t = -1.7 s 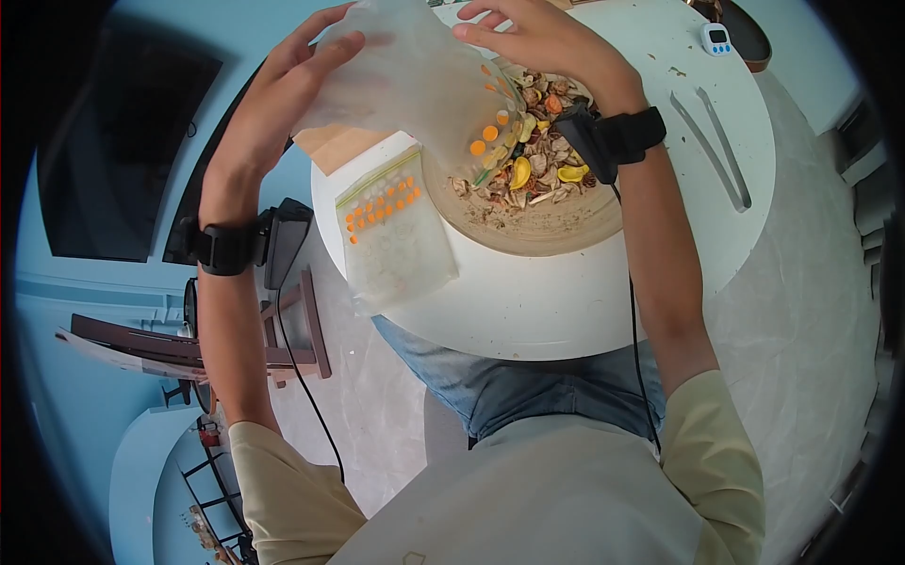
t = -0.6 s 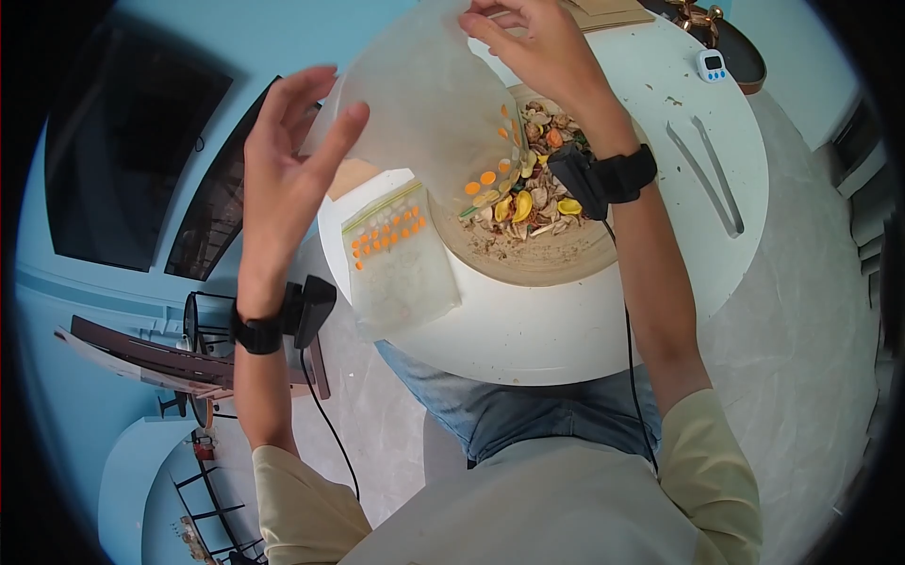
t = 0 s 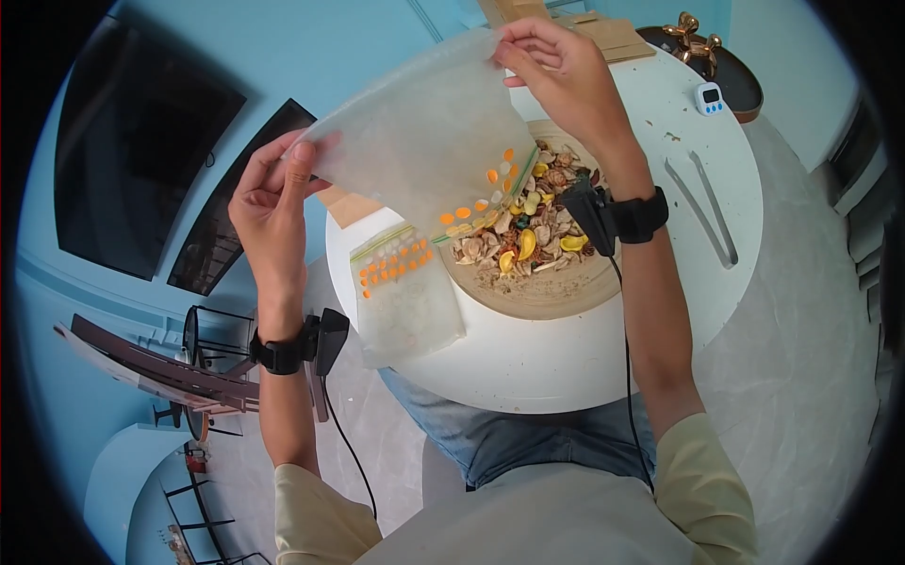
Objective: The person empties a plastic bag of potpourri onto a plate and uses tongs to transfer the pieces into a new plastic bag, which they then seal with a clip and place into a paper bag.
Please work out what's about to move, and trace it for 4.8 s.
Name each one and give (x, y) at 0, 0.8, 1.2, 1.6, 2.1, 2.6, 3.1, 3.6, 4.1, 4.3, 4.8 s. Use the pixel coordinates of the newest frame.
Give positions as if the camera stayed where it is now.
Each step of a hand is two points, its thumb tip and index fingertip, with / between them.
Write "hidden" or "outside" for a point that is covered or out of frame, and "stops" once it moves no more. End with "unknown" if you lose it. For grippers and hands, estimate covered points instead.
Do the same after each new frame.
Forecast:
zip bag with orange and white dots: (424, 141) (415, 133) (397, 151) (380, 168) (355, 233) (350, 243) (353, 231) (349, 276) (378, 291) (401, 305) (397, 298)
left hand: (307, 145)/(306, 136) (277, 160)/(272, 151) (265, 169)/(258, 162) (257, 183)/(251, 173) (298, 201)/(300, 192) (268, 222)/(274, 209) (254, 186)/(271, 176) (236, 259)/(253, 253) (310, 330)/(325, 313) (348, 340)/(356, 329) (355, 349)/(359, 336)
right hand: (499, 47)/(496, 44) (498, 36)/(477, 26) (482, 46)/(476, 25) (452, 69)/(451, 58) (361, 149)/(341, 95) (355, 172)/(360, 153) (383, 166)/(386, 148) (399, 203)/(405, 184) (384, 199)/(372, 165) (391, 207)/(380, 180) (383, 248)/(371, 211)

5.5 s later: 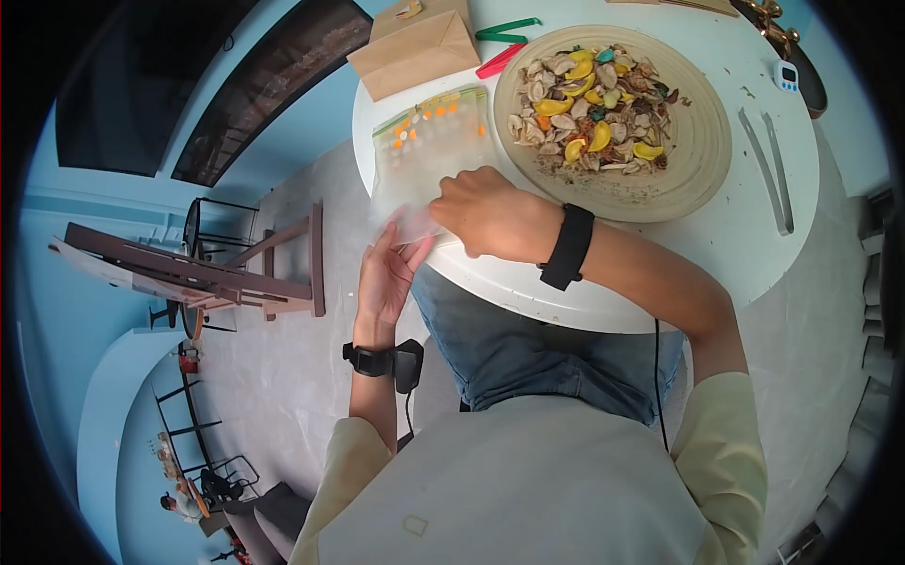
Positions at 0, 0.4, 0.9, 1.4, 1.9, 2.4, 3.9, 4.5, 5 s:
zip bag with orange and white dots: (431, 158) (432, 165) (435, 162) (437, 163) (438, 160) (439, 145) (469, 177) stops
brown paper bag with orange strip: hidden hidden hidden hidden hidden hidden outside outside (207, 133)
left hand: (387, 224)/(402, 209) (388, 242)/(395, 250) (395, 239)/(406, 245) (398, 239)/(398, 239) (395, 238)/(378, 221) (456, 220)/(437, 184) (440, 212)/(426, 180) (406, 214)/(392, 187) (283, 232)/(327, 181)
right hand: (464, 239)/(455, 223) (467, 229)/(462, 226) (471, 233)/(458, 220) (476, 231)/(464, 218) (466, 209)/(467, 205) (453, 200)/(452, 185) outside unknown

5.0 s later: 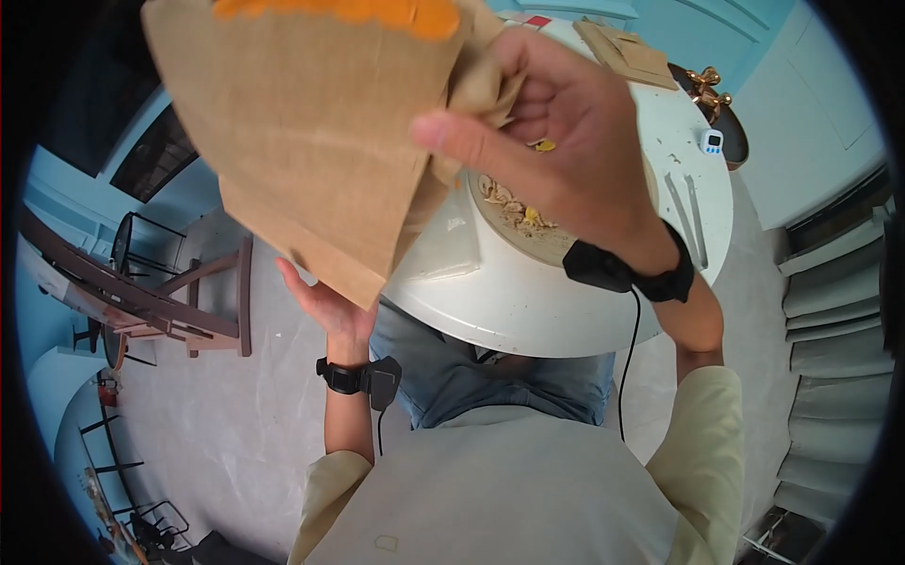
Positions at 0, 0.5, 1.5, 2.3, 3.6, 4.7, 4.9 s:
brown paper bag with orange strip: (332, 134) (330, 216) (316, 211) (232, 249) (315, 189) (316, 212) (314, 208)
left hand: (278, 256)/(318, 212) (242, 299)/(264, 263) (243, 292)/(254, 263) (197, 317)/(210, 293) (265, 257)/(293, 229) (245, 276)/(264, 253) (242, 278)/(260, 255)
right hand: (430, 142)/(453, 103) (428, 160)/(431, 140) (423, 195)/(399, 169) (466, 119)/(438, 101) (422, 232)/(416, 215) (469, 234)/(468, 224) (461, 223)/(458, 212)

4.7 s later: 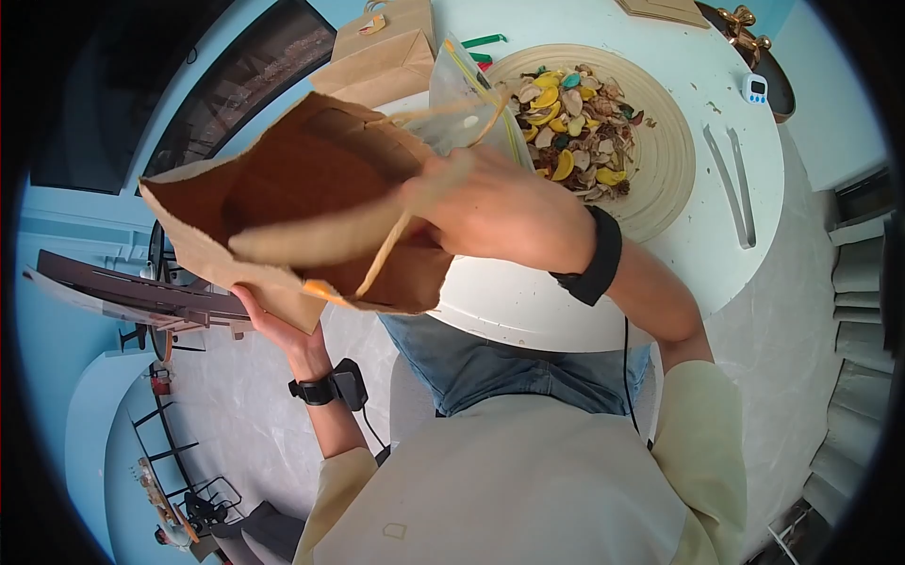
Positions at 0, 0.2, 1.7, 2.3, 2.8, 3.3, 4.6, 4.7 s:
brown paper bag with orange strip: (297, 212) (297, 207) (277, 226) (214, 282) (187, 319) (215, 163) (388, 42) (390, 44)
red sealing clip: hidden (408, 221) (462, 39) stops
left hand: (234, 289)/(253, 262) (233, 291)/(252, 262) (265, 295)/(290, 261) (265, 314)/(285, 271) (243, 301)/(256, 257) (228, 257)/(229, 244) (379, 82)/(360, 58) (382, 87)/(366, 63)
right hand: (438, 228)/(432, 218) (425, 217)/(417, 205) (442, 12)/outside (343, 342)/(279, 227) (331, 271)/(290, 246) (314, 250)/(319, 205) (358, 203)/(335, 149) (366, 202)/(341, 153)

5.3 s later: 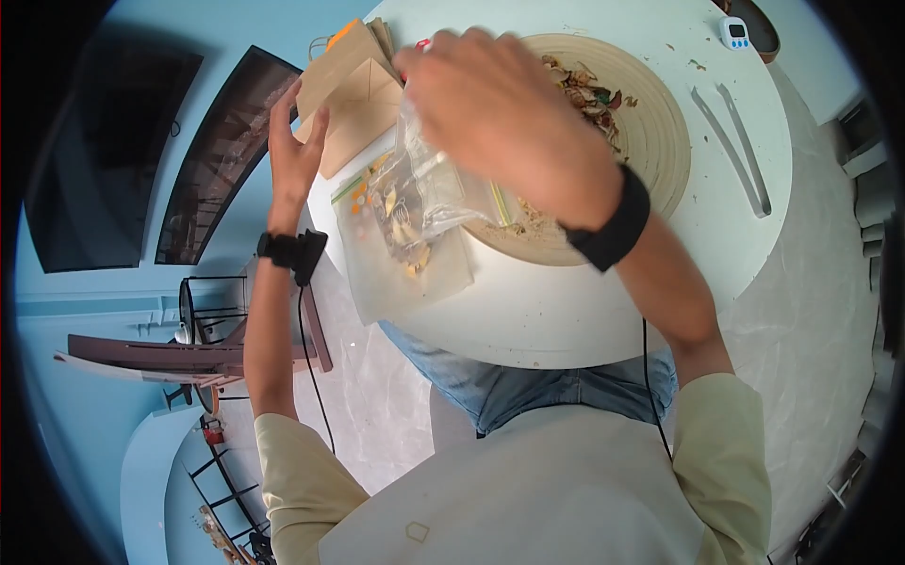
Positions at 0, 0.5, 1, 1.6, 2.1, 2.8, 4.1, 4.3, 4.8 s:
clear zip bag with white label and yellow-green seal: (431, 191) (417, 193) (389, 209) (381, 218) (389, 224) (388, 229) (353, 219) (322, 199) (299, 169)
left hand: (330, 112)/(308, 86) (400, 167)/(404, 167) (353, 183)/(367, 183) (326, 206)/(339, 204) (322, 204)/(347, 205) (324, 208)/(343, 215) (266, 229)/(249, 229) (267, 223)/(251, 220) (424, 269)/(337, 219)
right hand: (432, 105)/(415, 80) (420, 139)/(399, 116) (363, 188)/(339, 132) (352, 203)/(326, 165) (344, 209)/(326, 174) (359, 229)/(327, 192) (311, 189)/(316, 137) (356, 263)/(364, 228) (339, 243)/(356, 229)

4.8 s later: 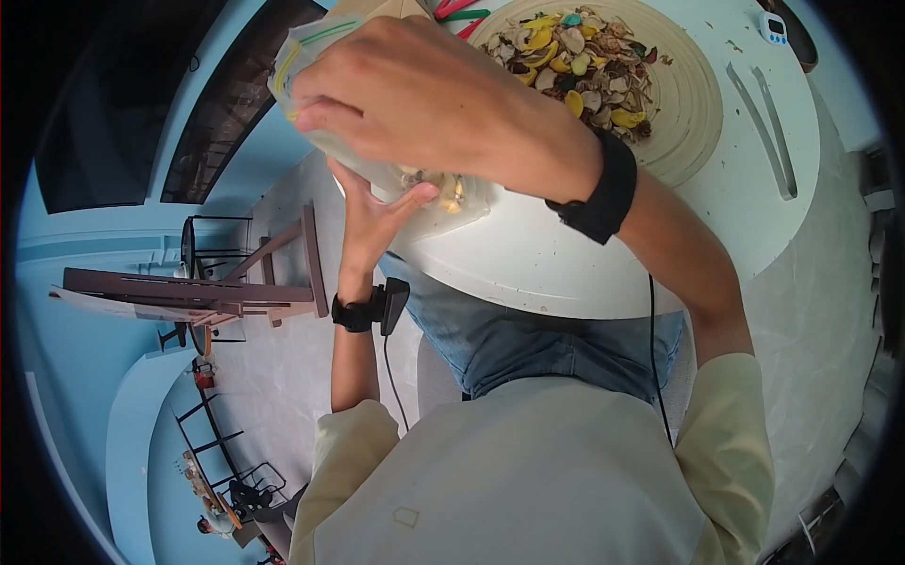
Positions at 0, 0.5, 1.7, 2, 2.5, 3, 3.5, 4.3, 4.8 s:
clear zip bag with white label and yellow-green seal: (318, 78) (309, 82) (458, 48) (473, 47) (457, 52) (465, 50) (501, 38) (493, 33) (492, 19)
metal tongs: (765, 130) (765, 130) (765, 130) (775, 129) (779, 92) (669, 88) (689, 89) (677, 91) (680, 91)
left hand: (435, 186)/(350, 131) (351, 173)/(363, 152) (344, 50)/(389, 42) (368, 38)/(408, 39) (364, 53)/(398, 53) (368, 45)/(402, 45) outside/(418, 4) outside outside
right hand: (348, 125)/(369, 111) (333, 100)/(340, 109) (768, 142)/(791, 116) (777, 164)/(792, 147) (783, 133)/(791, 113) (690, 119)/(699, 87) (689, 118)/(694, 79) (681, 120)/(687, 87) (691, 122)/(697, 92)

